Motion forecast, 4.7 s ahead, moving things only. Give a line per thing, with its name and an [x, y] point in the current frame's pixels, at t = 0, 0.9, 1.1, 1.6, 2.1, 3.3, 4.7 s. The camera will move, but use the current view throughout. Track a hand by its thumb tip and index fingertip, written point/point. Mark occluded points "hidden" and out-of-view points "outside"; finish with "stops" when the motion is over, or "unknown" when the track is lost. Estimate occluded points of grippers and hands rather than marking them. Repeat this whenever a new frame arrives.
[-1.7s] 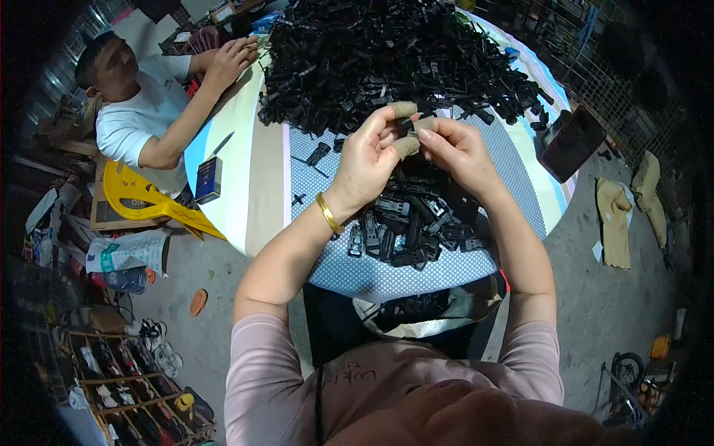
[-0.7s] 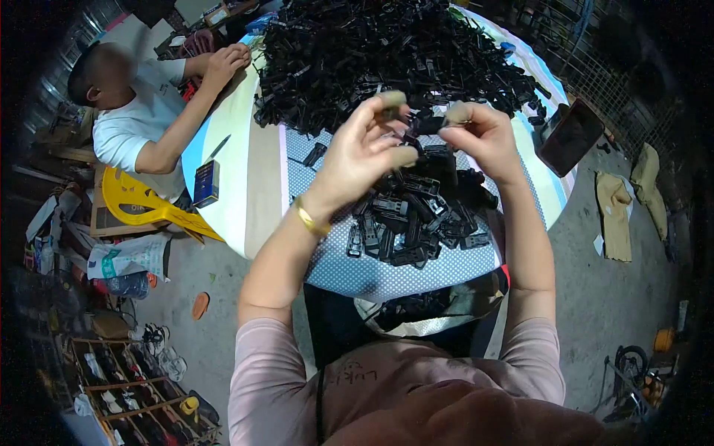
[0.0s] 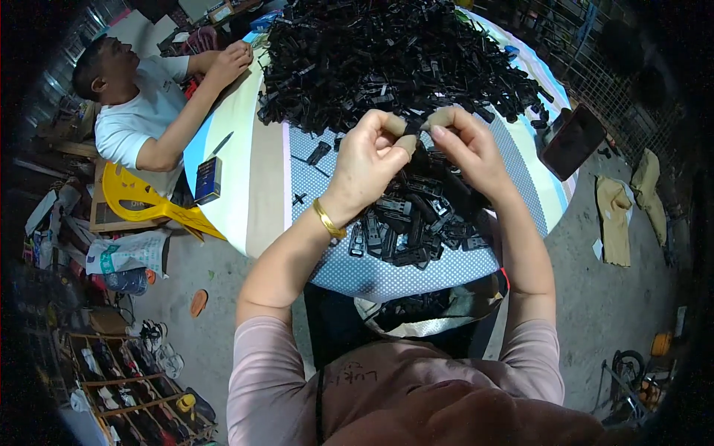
black plastic clip: hidden hidden hidden [413, 115] [417, 117] [406, 132] [399, 136]
left hand: [412, 146]/[408, 131] [429, 178]/[434, 152] [431, 187]/[443, 171] [387, 112]/[397, 97] [403, 131]/[407, 108] [391, 121]/[401, 102] [403, 144]/[415, 124]
right hand: [432, 133]/[429, 130] [481, 113]/[489, 109] [488, 118]/[496, 113] [439, 122]/[434, 101] [435, 124]/[432, 108] [428, 144]/[431, 133] [446, 131]/[451, 124]

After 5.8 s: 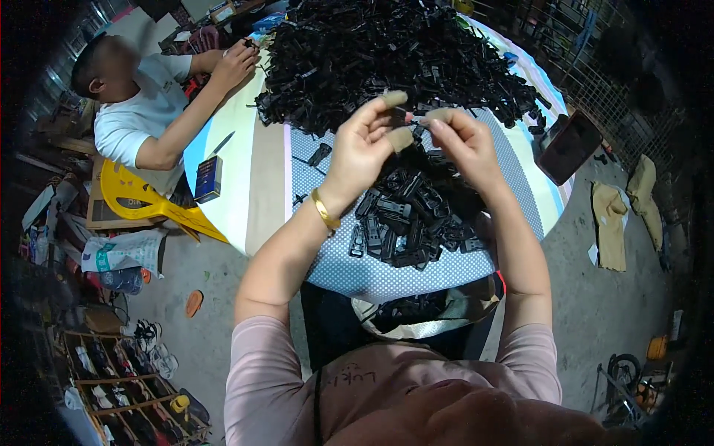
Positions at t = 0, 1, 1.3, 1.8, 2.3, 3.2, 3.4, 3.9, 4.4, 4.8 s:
black plastic clip: [397, 117] [384, 119] [410, 134] [408, 130] [409, 132] [397, 139] [398, 145] hidden hidden hidden
left hand: [409, 133]/[402, 101] [378, 111]/[384, 99] [403, 131]/[408, 106] [418, 146]/[414, 111] [420, 147]/[415, 116] [390, 130]/[404, 113] [401, 141]/[414, 126] [423, 158]/[413, 93] [406, 136]/[395, 103] [412, 140]/[405, 121]
right hand: [432, 124]/[424, 123] [419, 150]/[423, 136] [429, 145]/[431, 132] [430, 135]/[422, 129] [424, 139]/[416, 137] [448, 121]/[452, 116] [440, 134]/[442, 129] [427, 134]/[429, 142] [428, 126]/[417, 133] [421, 133]/[415, 140]

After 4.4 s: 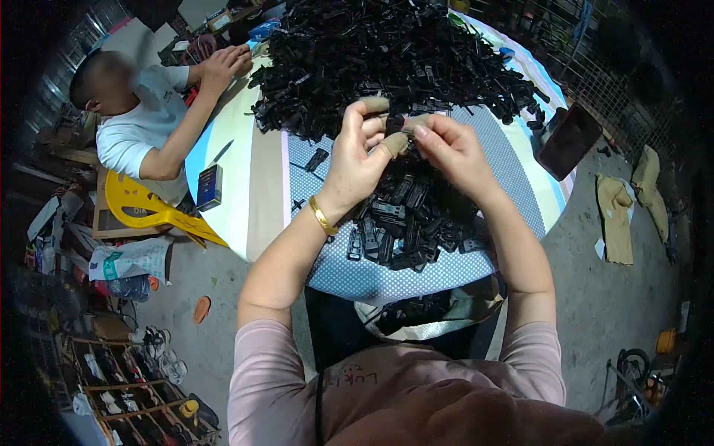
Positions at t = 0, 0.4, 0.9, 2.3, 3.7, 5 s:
black plastic clip: [394, 123] [401, 129] [368, 115] [394, 142] [375, 152] [386, 141]
left hand: [398, 138]/[385, 105] [404, 142]/[396, 123] [367, 109]/[373, 94] [409, 150]/[400, 130] [388, 153]/[402, 133] [405, 149]/[396, 130]
right hand: [418, 127]/[409, 134] [412, 134]/[408, 142] [414, 139]/[412, 129] [406, 140]/[398, 149] [407, 166]/[411, 153] [401, 139]/[398, 151]

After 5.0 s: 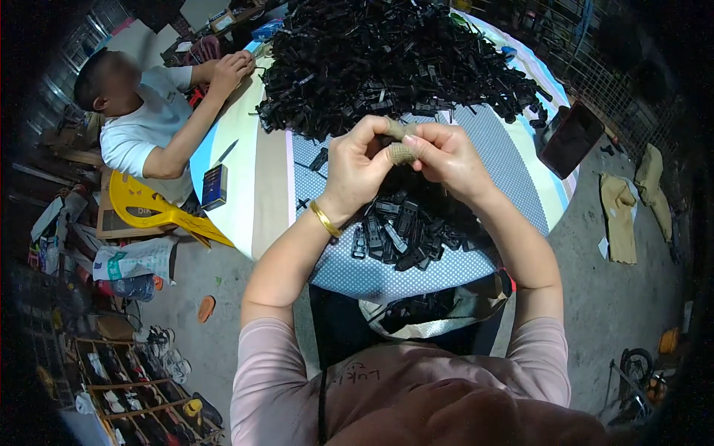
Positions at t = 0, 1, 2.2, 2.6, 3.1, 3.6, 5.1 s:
black plastic clip: [390, 140] [411, 145] hidden hidden hidden hidden hidden
black plastic clip: [319, 159] [319, 159] hidden hidden [398, 123] [400, 133] [427, 156]
left hand: [409, 149]/[400, 130] [410, 156]/[410, 141] [371, 165]/[377, 125] [336, 145]/[333, 124] [399, 137]/[396, 111] [412, 147]/[402, 115] [409, 186]/[418, 136]
right hand: [405, 139]/[402, 150] [421, 144]/[416, 132] [439, 120]/[440, 130] [419, 137]/[424, 136] [407, 147]/[410, 136] [417, 130]/[415, 143] [434, 151]/[430, 144]

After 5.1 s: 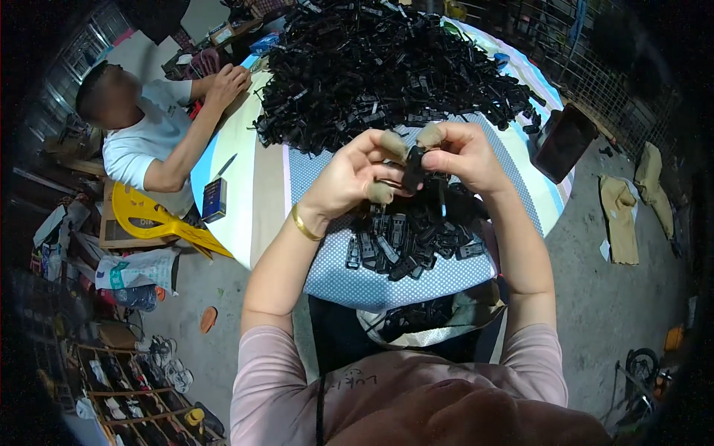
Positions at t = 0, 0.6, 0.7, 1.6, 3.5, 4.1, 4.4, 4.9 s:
black plastic clip: [414, 167] [392, 143] [390, 144] hidden hidden hidden hidden hidden
black plastic clip: hidden hidden hidden hidden [398, 146] [395, 137] [394, 138] [377, 137]
left hand: [396, 196]/[405, 147] [397, 154]/[388, 130] [396, 156]/[389, 134] [355, 146]/[358, 125] [402, 160]/[396, 124] [400, 152]/[390, 131] [396, 151]/[387, 137] [367, 130]/[378, 113]
right hand: [421, 162]/[418, 155] [406, 148]/[404, 149] [406, 148]/[403, 151] [420, 129]/[422, 135] [405, 151]/[400, 148] [404, 144]/[402, 147] [404, 147]/[403, 156] [407, 161]/[409, 147]

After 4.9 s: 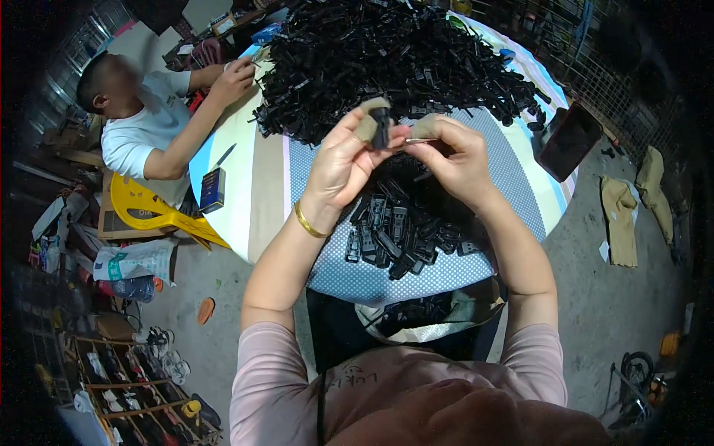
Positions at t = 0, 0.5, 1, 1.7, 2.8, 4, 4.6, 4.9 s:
black plastic clip: [379, 127] [398, 139] [392, 140] hidden hidden hidden hidden hidden
black plastic clip: hidden hidden hidden hidden [393, 114] [381, 111] [409, 129] [401, 127]
left hand: [369, 120]/[381, 103] [410, 157]/[404, 122] [402, 149]/[396, 129] [370, 126]/[376, 113] [402, 117]/[398, 96] [378, 101]/[387, 89] [421, 147]/[417, 112] [414, 138]/[408, 115]
right hand: [410, 152]/[413, 138] [409, 145]/[418, 139] [406, 141]/[398, 144] [429, 122]/[431, 111] [411, 135]/[416, 125] [418, 130]/[418, 122] [422, 127]/[418, 130] [418, 131]/[409, 137]

